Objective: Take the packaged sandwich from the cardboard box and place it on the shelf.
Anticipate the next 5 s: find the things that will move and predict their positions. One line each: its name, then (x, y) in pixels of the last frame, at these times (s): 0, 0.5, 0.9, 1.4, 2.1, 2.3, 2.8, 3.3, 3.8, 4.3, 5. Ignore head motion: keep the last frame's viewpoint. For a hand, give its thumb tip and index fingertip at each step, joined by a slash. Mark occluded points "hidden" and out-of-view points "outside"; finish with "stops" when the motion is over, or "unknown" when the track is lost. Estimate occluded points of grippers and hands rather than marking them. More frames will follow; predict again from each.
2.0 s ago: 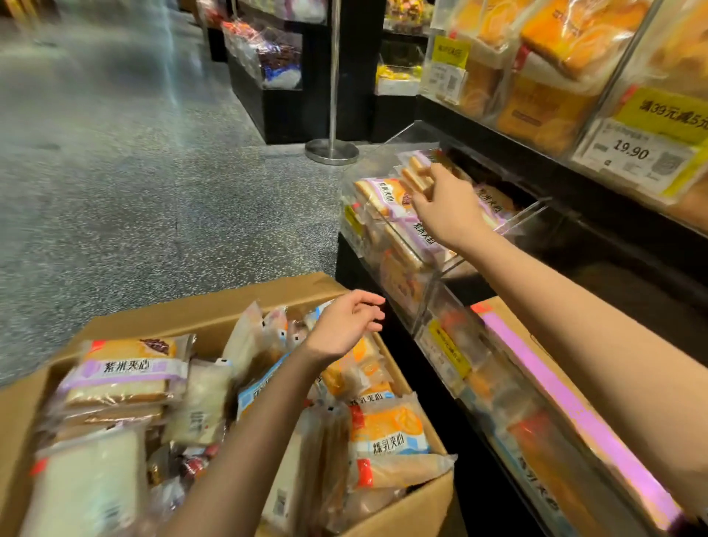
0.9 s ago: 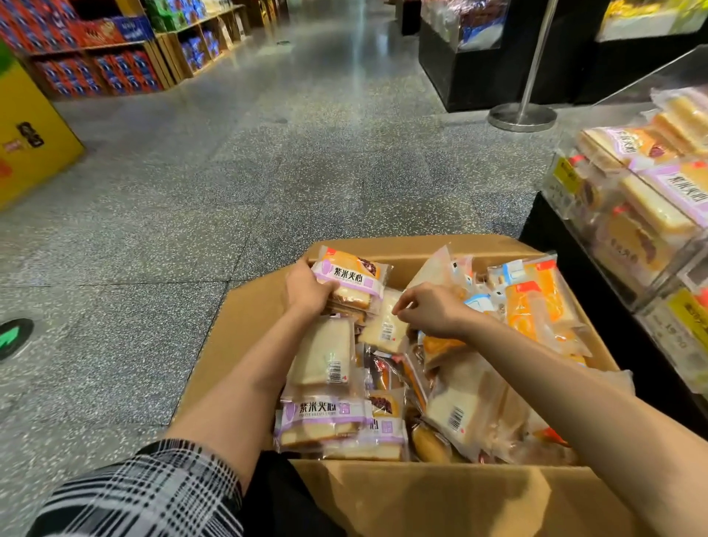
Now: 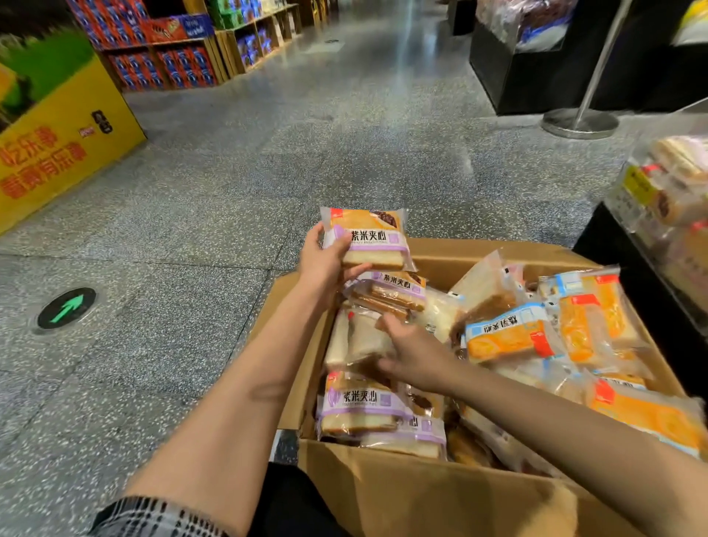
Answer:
purple-label packaged sandwich: (367, 238) (422, 221) (588, 179) outside outside outside (689, 131) outside outside outside outside
purple-label packaged sandwich: (371, 338) (475, 271) (599, 229) outside outside outside outside outside stops
left hand: (348, 237)/(333, 224) (411, 211)/(422, 222) (548, 206)/(558, 206) (705, 168)/outside (654, 157)/(649, 144) (667, 170)/(665, 152) (635, 168)/(642, 147) (677, 155)/(692, 135) outside/(682, 144) (700, 179)/(690, 174) (499, 295)/(483, 296)
right hand: (375, 357)/(374, 325) (519, 261)/(497, 261) (647, 196)/(615, 227) outside outside outside outside outside/(693, 143) outside outside (564, 240)/(549, 246)

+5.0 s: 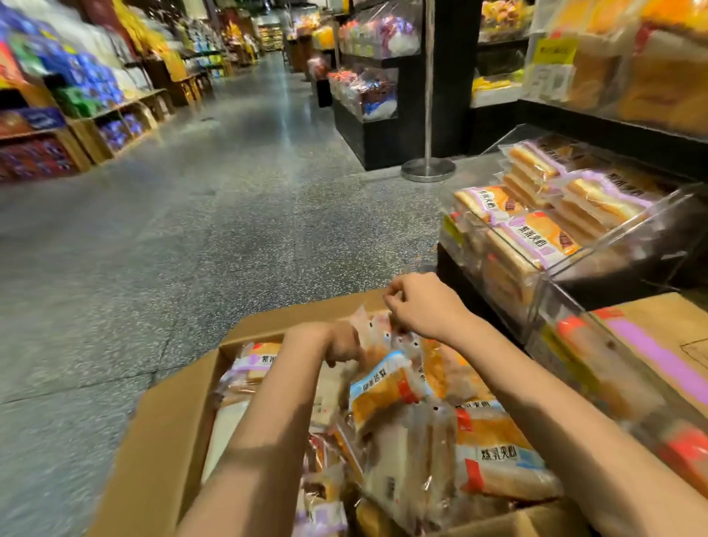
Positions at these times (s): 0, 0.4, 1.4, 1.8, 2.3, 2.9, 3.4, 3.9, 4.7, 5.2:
purple-label packaged sandwich: (252, 363) (283, 363) (282, 366) (285, 351) (320, 351) (311, 329) (361, 272) (495, 171) (509, 147) (526, 145)
purple-label packaged sandwich: hidden hidden hidden (259, 383) (259, 383) (275, 383) (319, 253) (405, 220) (436, 212) (435, 209)
left hand: (362, 353)/(352, 357) (277, 353)/(255, 342) (285, 349)/(267, 355) (270, 345)/(261, 343) (307, 348)/(292, 355) (276, 391)/(253, 382) (334, 265)/(323, 257) (401, 232)/(393, 228) (434, 228)/(426, 221) (435, 227)/(428, 218)
right hand: (392, 296)/(385, 302) (343, 378)/(343, 380) (325, 352)/(336, 308) (322, 373)/(340, 316) (310, 388)/(328, 324) (303, 367)/(328, 304) (349, 280)/(349, 275) (481, 174)/(473, 179) (529, 150)/(533, 126) (512, 173)/(490, 156)

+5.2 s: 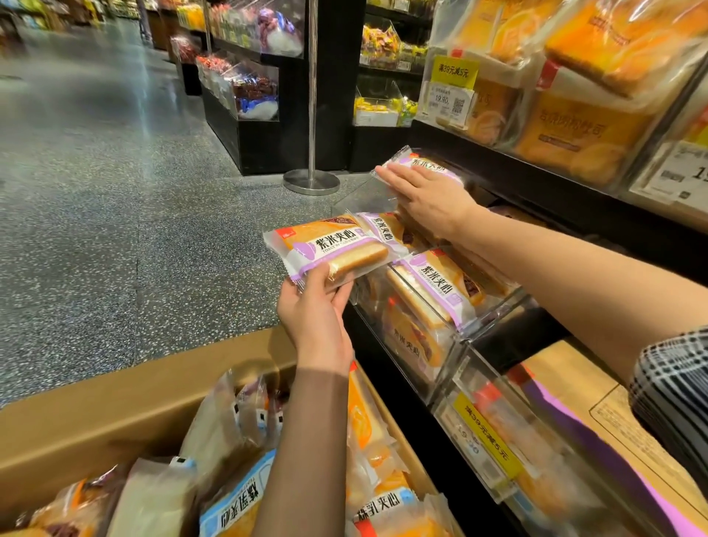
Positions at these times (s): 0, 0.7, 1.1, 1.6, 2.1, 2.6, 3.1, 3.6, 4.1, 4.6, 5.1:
purple-label packaged sandwich: (424, 172) (412, 182) (444, 175) stops
purple-label packaged sandwich: (330, 249) (315, 257) (326, 244) (435, 212) (494, 215) (497, 221) (517, 223) stops
left hand: (328, 267)/(317, 254) (312, 276)/(302, 266) (320, 260)/(309, 248) (365, 249)/(374, 242) (393, 276)/(386, 257) (406, 279)/(387, 253) (298, 327)/(314, 306) outside outside outside outside
right hand: (409, 202)/(386, 178) (396, 202)/(400, 156) (379, 232)/(345, 189) (460, 239)/(422, 193) (497, 229)/(476, 184) (470, 259)/(457, 206) (360, 286)/(352, 283) outside outside outside outside

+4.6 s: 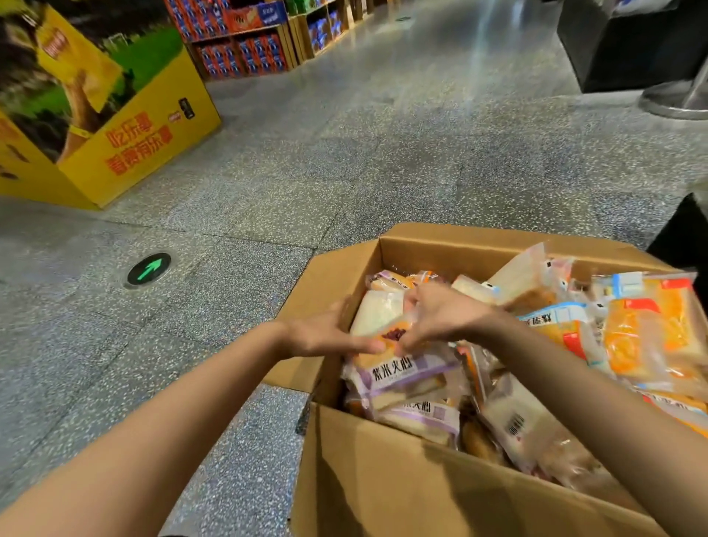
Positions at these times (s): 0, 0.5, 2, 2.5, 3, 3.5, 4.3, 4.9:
purple-label packaged sandwich: (400, 368) (368, 322) (669, 141) outside outside outside outside outside
purple-label packaged sandwich: (420, 416) (420, 416) outside outside outside stops
left hand: (384, 348)/(357, 295) (360, 332)/(355, 317) (659, 167)/(644, 160) (701, 159)/(677, 150) (707, 158)/(707, 151) (656, 173)/(671, 178) (612, 191)/(626, 190) (413, 286)/(409, 280)
right hand: (393, 355)/(406, 325) (402, 279)/(382, 302) outside outside outside outside outside (483, 277)/(475, 285)

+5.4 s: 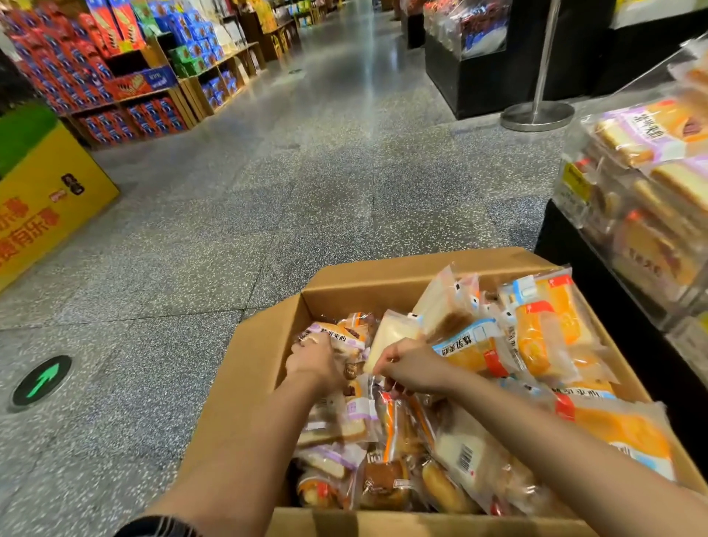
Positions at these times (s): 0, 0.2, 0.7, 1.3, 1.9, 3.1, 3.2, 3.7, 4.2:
purple-label packaged sandwich: (321, 407) (317, 401) (353, 325) (387, 320) (406, 342) (510, 253) (537, 243) outside outside
purple-label packaged sandwich: (352, 416) (352, 416) (352, 416) (352, 416) (351, 412) (418, 299) (425, 262) (553, 162) (582, 152)
left hand: (340, 361)/(322, 335) (320, 366)/(318, 346) (319, 330)/(313, 319) (368, 328)/(361, 334) (332, 414)/(313, 401) (393, 277)/(370, 269) (403, 247)/(368, 246) (522, 171)/(479, 183) (544, 161)/(505, 168)
right hand: (381, 365)/(376, 378) (373, 369)/(370, 380) (367, 326)/(348, 348) (397, 319)/(409, 301) (410, 341)/(426, 334) (507, 259)/(521, 243) (536, 244)/(592, 207) outside outside

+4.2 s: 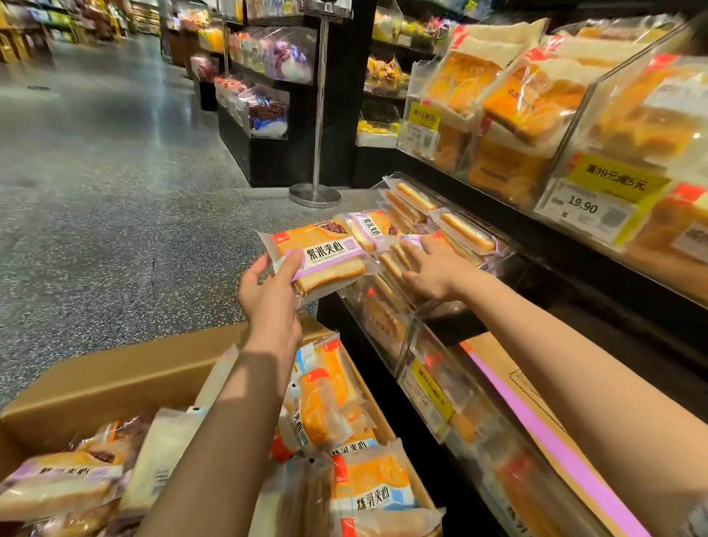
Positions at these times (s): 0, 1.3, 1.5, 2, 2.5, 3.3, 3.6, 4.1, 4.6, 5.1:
purple-label packaged sandwich: (321, 257) (363, 215) (363, 216) (373, 231) stops
purple-label packaged sandwich: (64, 482) (64, 482) (64, 482) (64, 482) (64, 482) (73, 464) (95, 435) (129, 440) (155, 442) (177, 426)
left hand: (302, 254)/(276, 254) (307, 262)/(313, 259) (303, 270)/(310, 264) (290, 295)/(296, 294) (160, 421)/(160, 423) (35, 449)/(17, 437) (52, 459)/(15, 410) outside outside (117, 504)/(93, 482)
right hand: (401, 270)/(404, 236) (345, 219)/(381, 201) (355, 226)/(368, 199) (334, 217)/(332, 221) (198, 373)/(192, 382) (178, 440)/(164, 432) (111, 443)/(155, 391) (129, 448)/(132, 444) (161, 446)/(164, 439) (180, 423)/(174, 435)

